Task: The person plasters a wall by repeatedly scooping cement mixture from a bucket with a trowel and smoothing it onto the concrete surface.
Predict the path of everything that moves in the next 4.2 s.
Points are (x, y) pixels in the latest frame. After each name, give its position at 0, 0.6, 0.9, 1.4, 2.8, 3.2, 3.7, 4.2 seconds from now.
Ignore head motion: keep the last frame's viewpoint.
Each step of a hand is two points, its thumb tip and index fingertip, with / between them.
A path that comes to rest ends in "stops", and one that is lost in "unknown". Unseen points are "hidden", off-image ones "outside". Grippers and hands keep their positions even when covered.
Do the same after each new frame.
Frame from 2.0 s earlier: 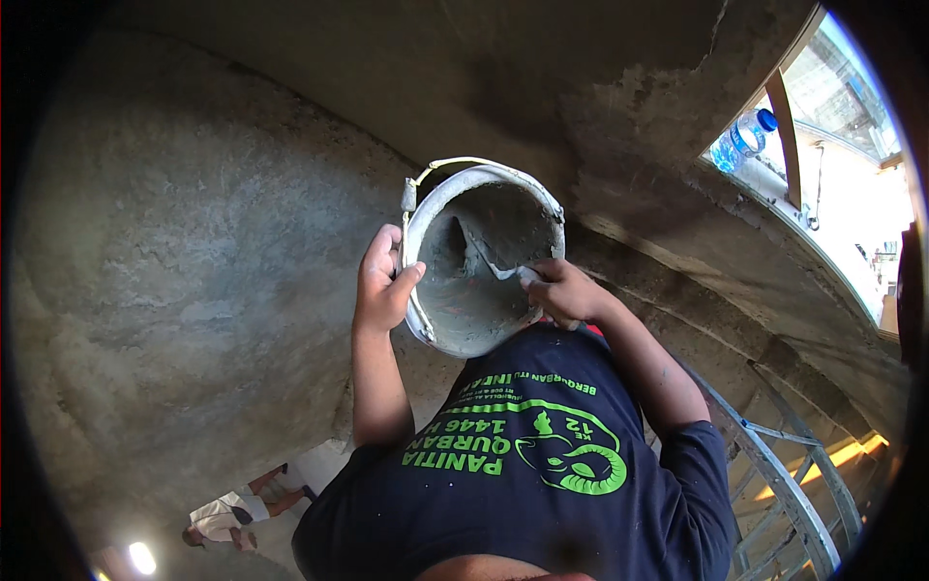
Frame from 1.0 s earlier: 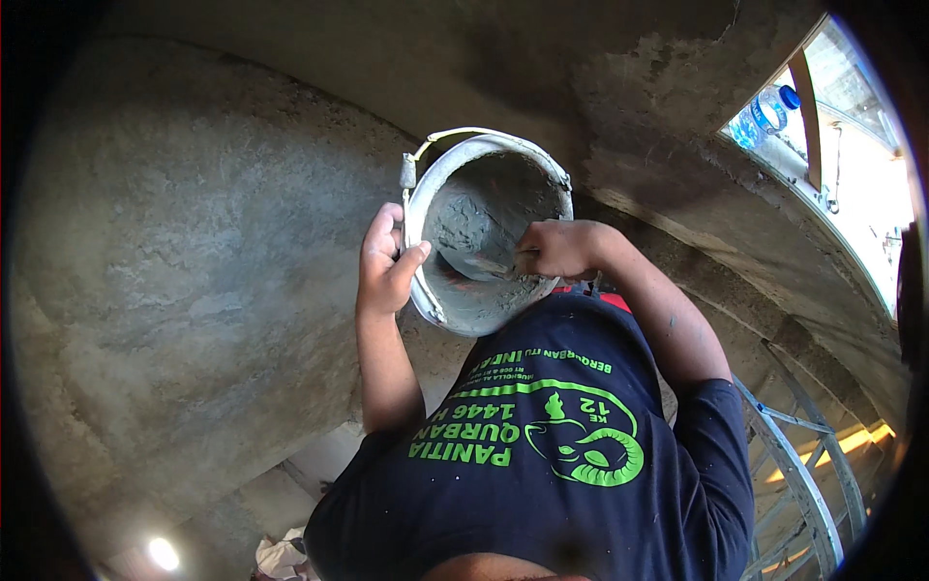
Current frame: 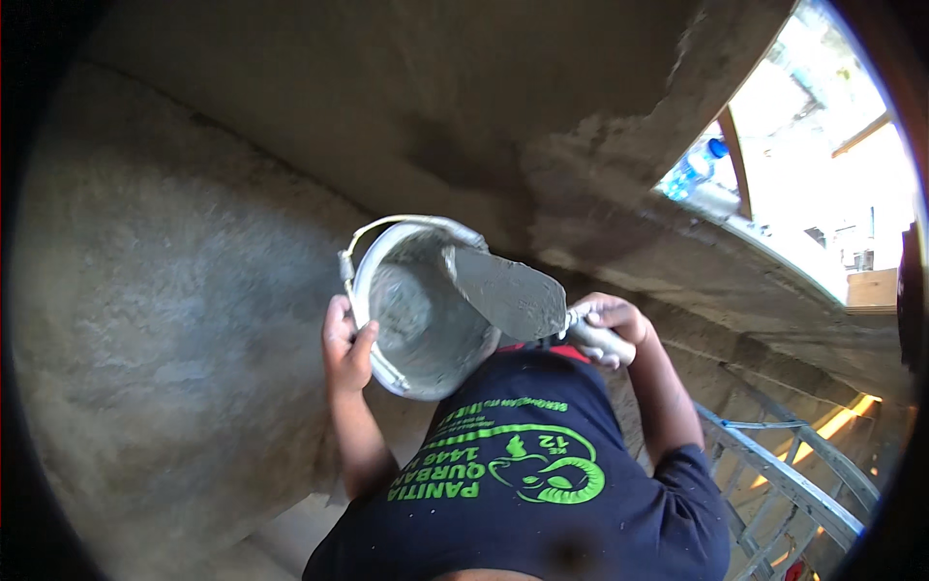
metal masonry trowel: (528, 304) (650, 117) (614, 161) (594, 148) (586, 165) (586, 134) (659, 134) (659, 170)
right hand: (596, 314)/(568, 335) (658, 219)/(672, 182) (643, 233)/(643, 196) (626, 215)/(622, 179) (636, 229)/(622, 188) (626, 197)/(612, 152) (676, 217)/(683, 183) (660, 255)/(678, 225)

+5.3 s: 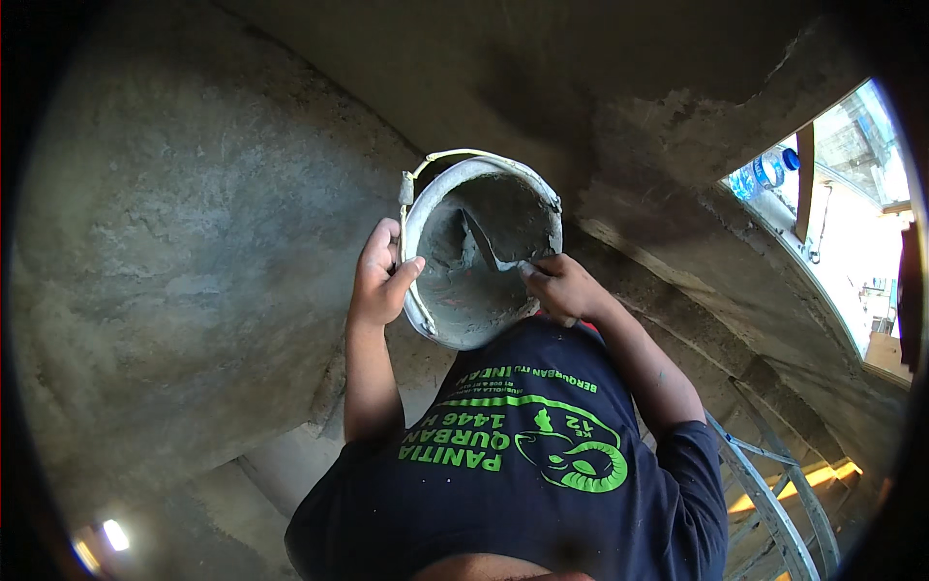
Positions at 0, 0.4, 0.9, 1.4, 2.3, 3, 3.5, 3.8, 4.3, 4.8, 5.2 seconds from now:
metal masonry trowel: (491, 251) (497, 266) (492, 270) (549, 265) (726, 134) (672, 158) (756, 108) (677, 172) (710, 97) (768, 35) (644, 150)
left hand: (419, 261)/(408, 238) (418, 258)/(406, 238) (422, 255)/(411, 238) (421, 255)/(413, 220) (415, 249)/(406, 229) stops
right hand: (526, 270)/(531, 288) (542, 275)/(557, 303) (531, 270)/(524, 291) (607, 289)/(582, 301) (726, 229)/(743, 198) (694, 230)/(692, 194) (771, 193)/(778, 158) (709, 238)/(700, 202) (733, 179)/(730, 131) (791, 161)/(804, 112) (668, 205)/(663, 171)

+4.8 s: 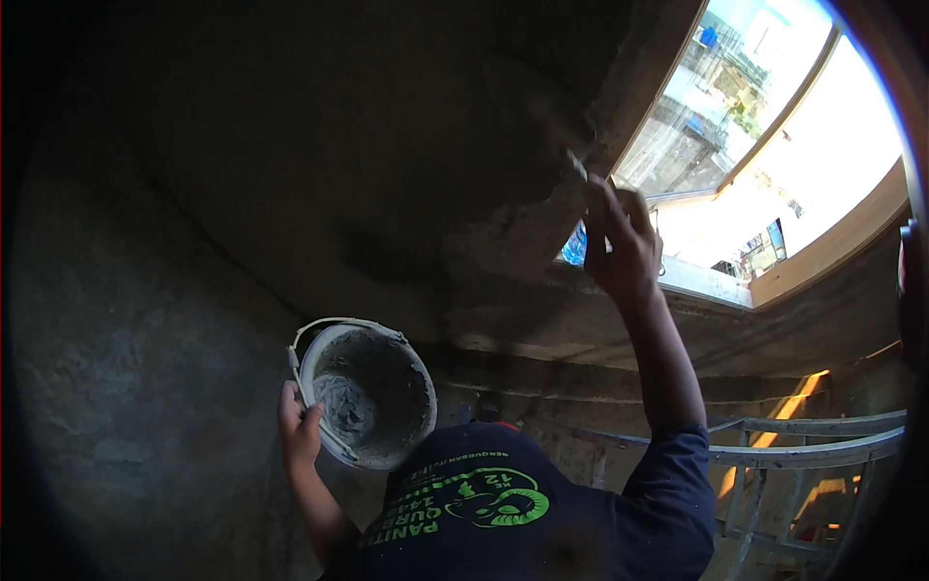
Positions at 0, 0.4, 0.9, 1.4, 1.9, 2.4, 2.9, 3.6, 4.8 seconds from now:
white bucket of cement: (366, 395) (369, 395) (367, 395) (368, 395) (364, 397) (369, 394) (361, 396) (354, 398) (407, 390)
metal masonry trowel: (556, 135) (488, 265) (549, 208) (552, 148) (499, 236) (484, 283) (524, 307) (524, 308) (435, 410)
left hand: (320, 406)/(310, 390) (321, 407)/(312, 390) (319, 407)/(309, 390) (319, 406)/(309, 390) (317, 408)/(307, 393) (319, 407)/(309, 390) (314, 403)/(306, 388) (312, 405)/(303, 391) (358, 398)/(349, 379)
right hand: (596, 221)/(593, 181) (520, 301)/(508, 275) (583, 255)/(570, 228) (594, 228)/(589, 193) (545, 288)/(530, 259) (509, 317)/(507, 303) (524, 356)/(536, 345) (515, 335)/(526, 335) (489, 418)/(478, 396)

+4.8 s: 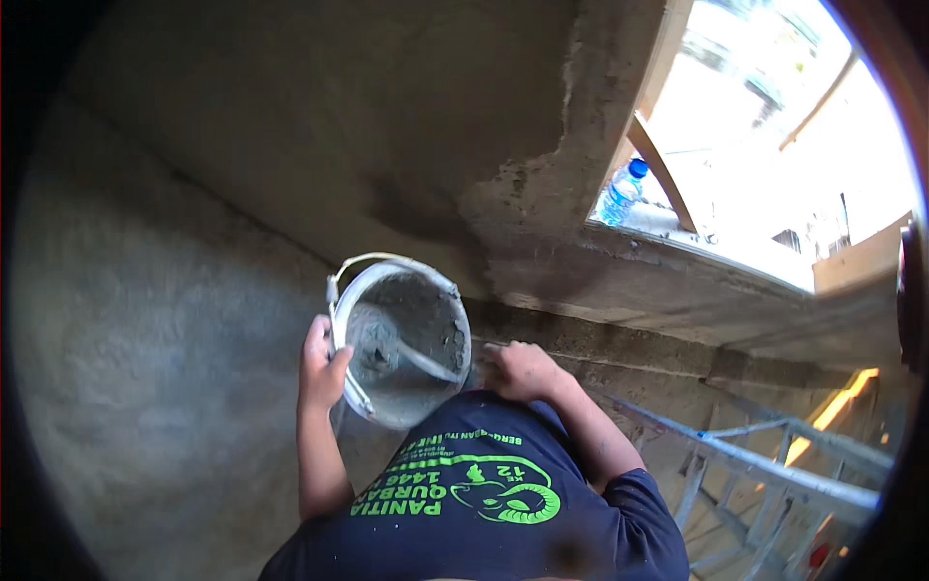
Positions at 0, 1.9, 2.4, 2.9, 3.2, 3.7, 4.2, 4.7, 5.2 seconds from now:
white bucket of cement: (401, 344) (409, 326) (361, 328) (359, 326) (354, 337) stops
metal masonry trowel: (438, 366) (478, 334) (513, 240) (542, 175) (529, 227) (511, 221) (569, 207) (535, 192) (571, 155)
left hand: (350, 349)/(343, 330) (366, 343)/(355, 323) (310, 336)/(303, 315) (309, 330)/(303, 310) (306, 342)/(300, 323) (307, 346)/(300, 328) stops
right hand: (494, 380)/(488, 355) (523, 319)/(520, 333) (543, 305)/(543, 269) (550, 250)/(558, 216) (552, 293)/(552, 263) (548, 276)/(542, 250) (582, 266)/(586, 238) (558, 248)/(555, 215) (587, 239)/(587, 208)

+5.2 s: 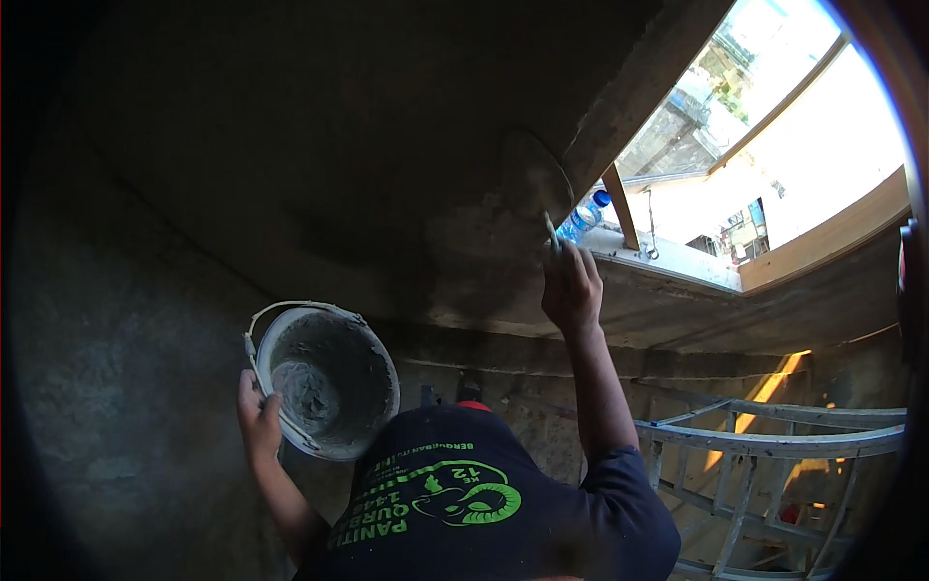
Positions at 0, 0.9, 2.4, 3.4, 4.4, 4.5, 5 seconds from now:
metal masonry trowel: (541, 192) (525, 234) (443, 253) (356, 378) (381, 380) (389, 379) (507, 249)
right hand: (553, 266)/(557, 239) (539, 285)/(542, 264) (466, 301)/(467, 274) (393, 379)/(402, 383) (425, 374)/(422, 398) (434, 373)/(433, 397) (538, 315)/(548, 288)

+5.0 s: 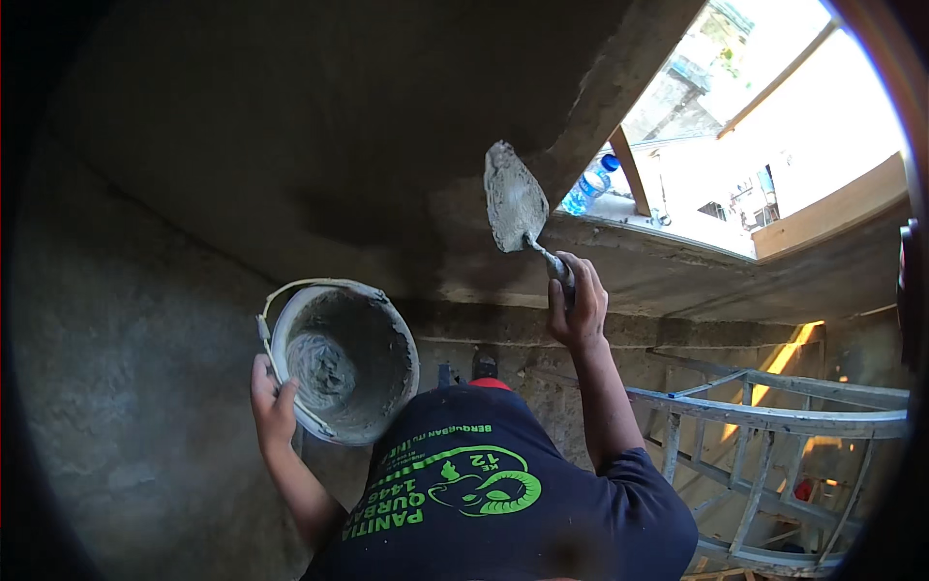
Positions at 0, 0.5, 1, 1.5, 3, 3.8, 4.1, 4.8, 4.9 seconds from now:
metal masonry trowel: (520, 215) (542, 196) (559, 166) (559, 169) (504, 222) (539, 164) (495, 167) (385, 358) (389, 361)
right hand: (554, 282)/(563, 254) (555, 261)/(564, 234) (577, 238)/(584, 209) (564, 236)/(576, 209) (553, 265)/(540, 240) (571, 231)/(570, 201) (531, 217)/(521, 184) (437, 367)/(436, 351) (429, 365)/(429, 358)

